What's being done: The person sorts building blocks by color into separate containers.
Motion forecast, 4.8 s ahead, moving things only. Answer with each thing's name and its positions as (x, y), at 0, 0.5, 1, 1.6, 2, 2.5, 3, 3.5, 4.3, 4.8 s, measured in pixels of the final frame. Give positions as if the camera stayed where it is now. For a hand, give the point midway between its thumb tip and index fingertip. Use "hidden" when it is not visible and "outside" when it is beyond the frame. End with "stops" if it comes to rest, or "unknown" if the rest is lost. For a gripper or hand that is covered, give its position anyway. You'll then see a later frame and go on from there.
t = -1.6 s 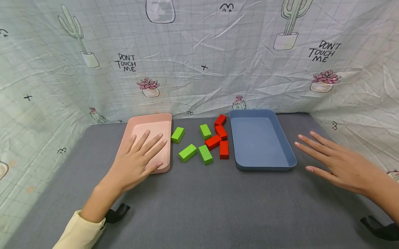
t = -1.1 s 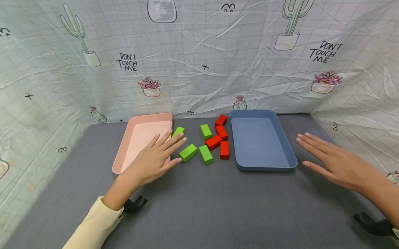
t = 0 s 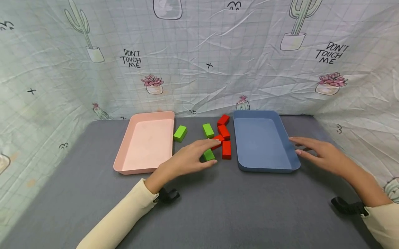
green block: (209, 155) (209, 155) (206, 152) (203, 149) (202, 148) (196, 148) stops
left hand: (217, 153) (226, 151) (229, 151) (230, 151) (224, 152) (223, 154) (223, 153) (225, 153) (227, 145) (228, 145)

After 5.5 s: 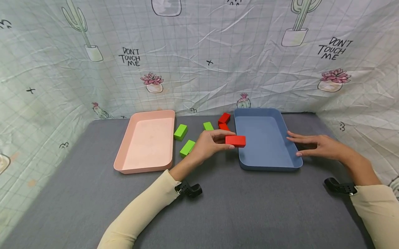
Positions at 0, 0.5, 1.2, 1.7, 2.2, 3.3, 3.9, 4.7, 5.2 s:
red block: (236, 141) (239, 141) (243, 140) (247, 138) (250, 138) (257, 133) (262, 132) (268, 128) (270, 130)
left hand: (233, 141) (236, 141) (241, 140) (245, 138) (248, 137) (255, 132) (260, 131) (267, 128) (269, 129)

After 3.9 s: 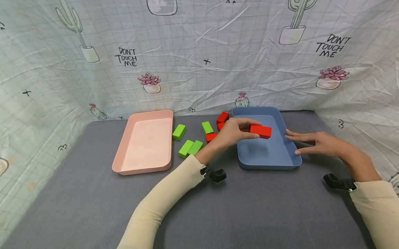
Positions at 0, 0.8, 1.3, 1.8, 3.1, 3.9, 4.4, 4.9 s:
red block: (261, 131) (267, 128) (268, 129) (270, 131) (271, 131) (274, 135) (278, 141) (278, 142)
left hand: (259, 131) (265, 127) (267, 128) (269, 131) (268, 129) (272, 133) (276, 138) (276, 140)

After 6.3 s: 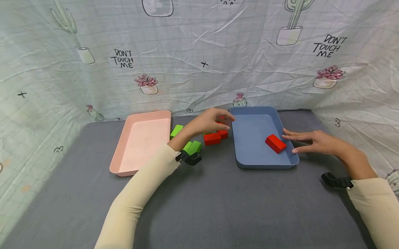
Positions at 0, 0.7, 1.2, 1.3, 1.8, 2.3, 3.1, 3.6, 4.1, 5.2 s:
red block: (213, 139) (213, 139) (213, 139) (213, 141) (214, 142) (219, 144) (220, 144) (225, 141) (229, 137) (234, 135)
left hand: (231, 126) (211, 135) (206, 139) (207, 139) (211, 143) (214, 145) (217, 143) (221, 139) (225, 136) (230, 135)

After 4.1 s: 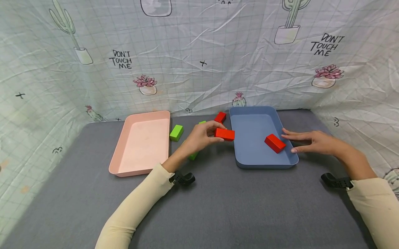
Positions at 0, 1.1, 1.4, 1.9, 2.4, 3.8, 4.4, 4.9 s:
red block: (225, 135) (230, 133) (232, 131) (236, 131) (236, 131) (242, 129) (247, 128) (249, 129)
left hand: (222, 135) (228, 134) (230, 131) (233, 132) (233, 131) (239, 130) (245, 129) (248, 129)

